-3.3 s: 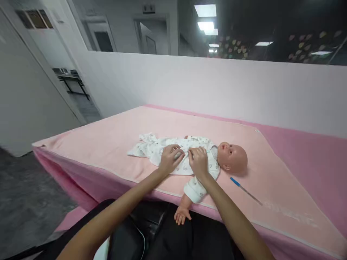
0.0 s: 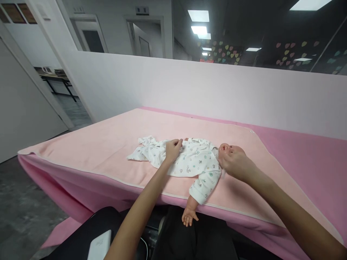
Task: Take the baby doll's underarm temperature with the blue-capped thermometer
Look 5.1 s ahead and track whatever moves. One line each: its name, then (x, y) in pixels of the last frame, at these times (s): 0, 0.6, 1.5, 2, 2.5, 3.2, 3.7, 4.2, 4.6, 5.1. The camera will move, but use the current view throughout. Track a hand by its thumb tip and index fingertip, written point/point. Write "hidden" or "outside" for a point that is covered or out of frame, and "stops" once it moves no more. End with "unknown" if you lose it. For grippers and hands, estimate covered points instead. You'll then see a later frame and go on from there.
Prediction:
left hand: (182, 141)/(180, 149) (182, 141)/(180, 149) (179, 137)/(179, 147) (208, 150)/(209, 151) (208, 152)/(208, 152) (208, 149)/(208, 151) (201, 145)/(202, 146) (195, 155)/(197, 155) stops

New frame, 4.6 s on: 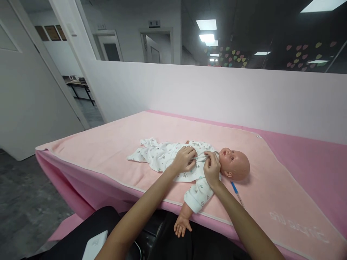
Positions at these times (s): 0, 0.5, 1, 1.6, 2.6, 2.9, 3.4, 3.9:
right hand: (210, 159)/(203, 154) (202, 160)/(198, 160) stops

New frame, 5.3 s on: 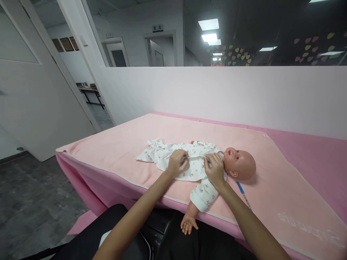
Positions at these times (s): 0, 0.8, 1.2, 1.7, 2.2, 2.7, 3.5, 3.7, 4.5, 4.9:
blue-capped thermometer: (244, 194) (244, 194) (244, 194) (244, 194) (244, 194) (244, 194) (244, 194) (244, 194) (249, 198) (254, 192)
left hand: (185, 159)/(187, 159) (189, 160)/(190, 158) (188, 158)/(188, 157) (187, 157)/(188, 157) (186, 157)/(188, 157) (186, 159)/(188, 158) (178, 156)/(182, 152) (181, 152)/(186, 150) (213, 156)/(211, 157) (203, 136)/(205, 137)
right hand: (206, 158)/(203, 160) (206, 158)/(204, 160) (206, 158)/(203, 160) (206, 158)/(204, 160) (206, 158)/(203, 160) (206, 158)/(203, 160) (207, 158)/(204, 159) (207, 162)/(203, 158) (260, 208)/(257, 208) (255, 187)/(252, 194)

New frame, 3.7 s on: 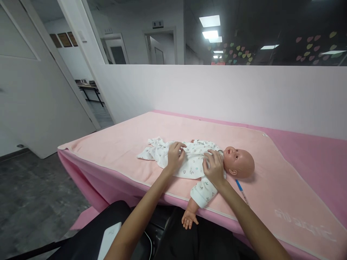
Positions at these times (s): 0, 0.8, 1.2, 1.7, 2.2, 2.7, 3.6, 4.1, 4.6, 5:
blue-capped thermometer: (243, 193) (247, 196) (252, 190) (219, 146) hidden hidden hidden hidden hidden hidden
left hand: (181, 151)/(186, 150) (212, 155)/(210, 156) (203, 136)/(204, 136) (209, 132)/(211, 134) (212, 139)/(213, 140) (190, 138)/(196, 142) (207, 140)/(203, 142) (207, 142)/(201, 148) stops
right hand: (206, 161)/(203, 157) (257, 205)/(255, 206) (253, 185)/(250, 192) (221, 147)/(221, 148) (210, 139)/(211, 141) (223, 148)/(222, 154) (240, 147)/(236, 148) (252, 152)/(251, 152) unknown

